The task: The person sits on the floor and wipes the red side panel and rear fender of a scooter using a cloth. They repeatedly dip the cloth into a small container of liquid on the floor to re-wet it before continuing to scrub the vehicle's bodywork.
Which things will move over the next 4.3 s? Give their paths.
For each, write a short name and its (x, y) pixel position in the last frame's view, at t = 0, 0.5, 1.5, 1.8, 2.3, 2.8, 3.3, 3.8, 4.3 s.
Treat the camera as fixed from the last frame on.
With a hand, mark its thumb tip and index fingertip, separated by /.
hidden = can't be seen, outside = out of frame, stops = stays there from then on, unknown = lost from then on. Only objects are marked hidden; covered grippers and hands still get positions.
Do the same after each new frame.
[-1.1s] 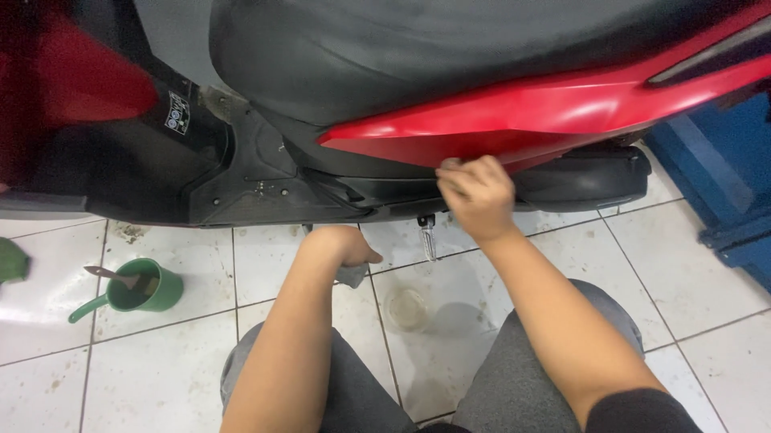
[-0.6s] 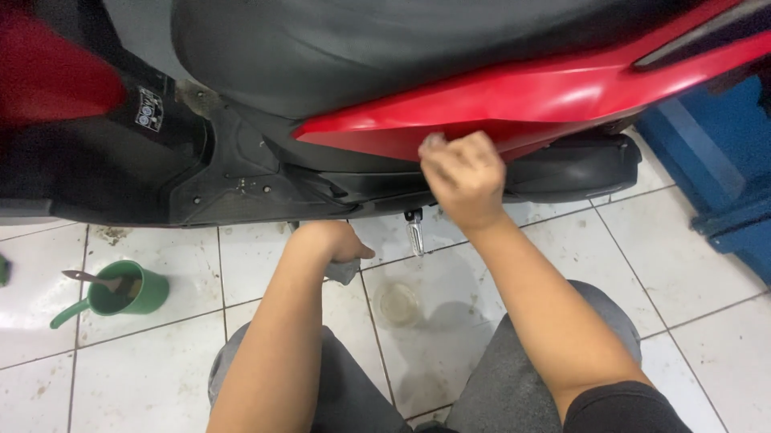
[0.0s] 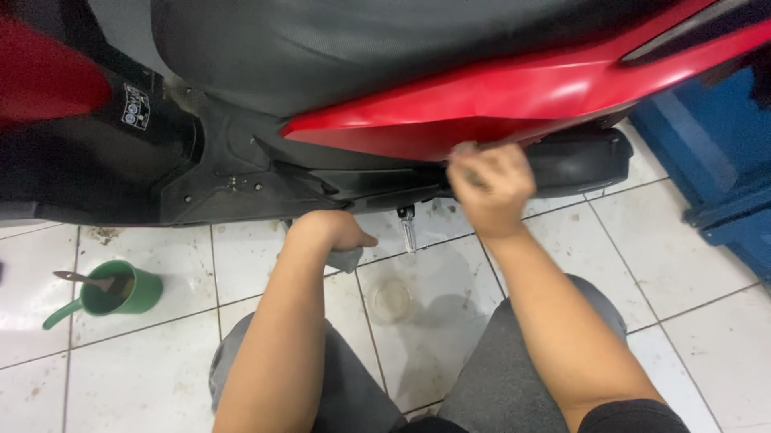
small beige wiping pad: (465, 155) (459, 149) (475, 147) (434, 160) (492, 149) (546, 146) (529, 162) (532, 160) (588, 151)
gray cloth: (345, 259) (341, 252) (350, 249) (348, 254) (344, 246) (362, 248) (316, 240) (329, 240) (339, 239)
left hand: (375, 241)/(344, 237) (369, 236)/(342, 233) (385, 243)/(354, 237) (381, 243)/(350, 238) (375, 234)/(344, 228) (401, 237)/(369, 235) (358, 217)/(320, 206) (379, 230)/(344, 227) (393, 230)/(354, 230)
right hand: (460, 151)/(459, 163) (449, 144)/(447, 156) (470, 144)/(464, 156) (427, 158)/(421, 169) (491, 147)/(484, 164) (533, 135)/(533, 149) (518, 152)/(522, 164) (516, 142)/(536, 150) (578, 139)/(583, 140)

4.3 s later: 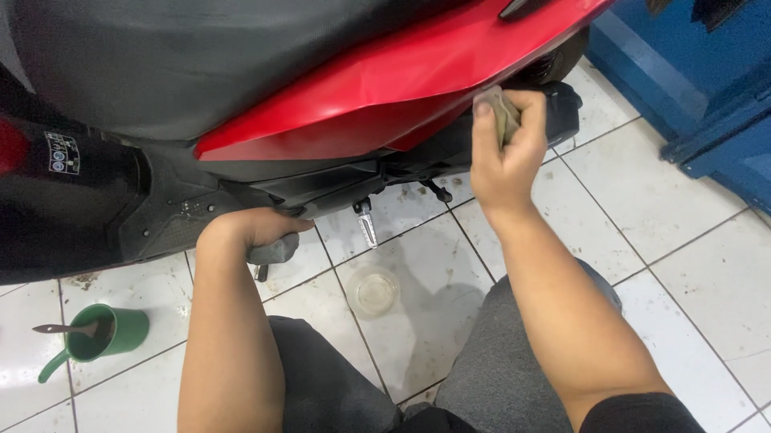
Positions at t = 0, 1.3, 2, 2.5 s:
small beige wiping pad: (500, 114) (481, 115) (477, 123) (422, 145)
left hand: (324, 232)/(294, 236) (310, 234)/(292, 237) (306, 226)/(291, 228) (309, 247)/(294, 255)
right hand: (485, 103)/(493, 103) (478, 107)/(471, 111) (468, 107)/(471, 117) (415, 131)/(424, 146)

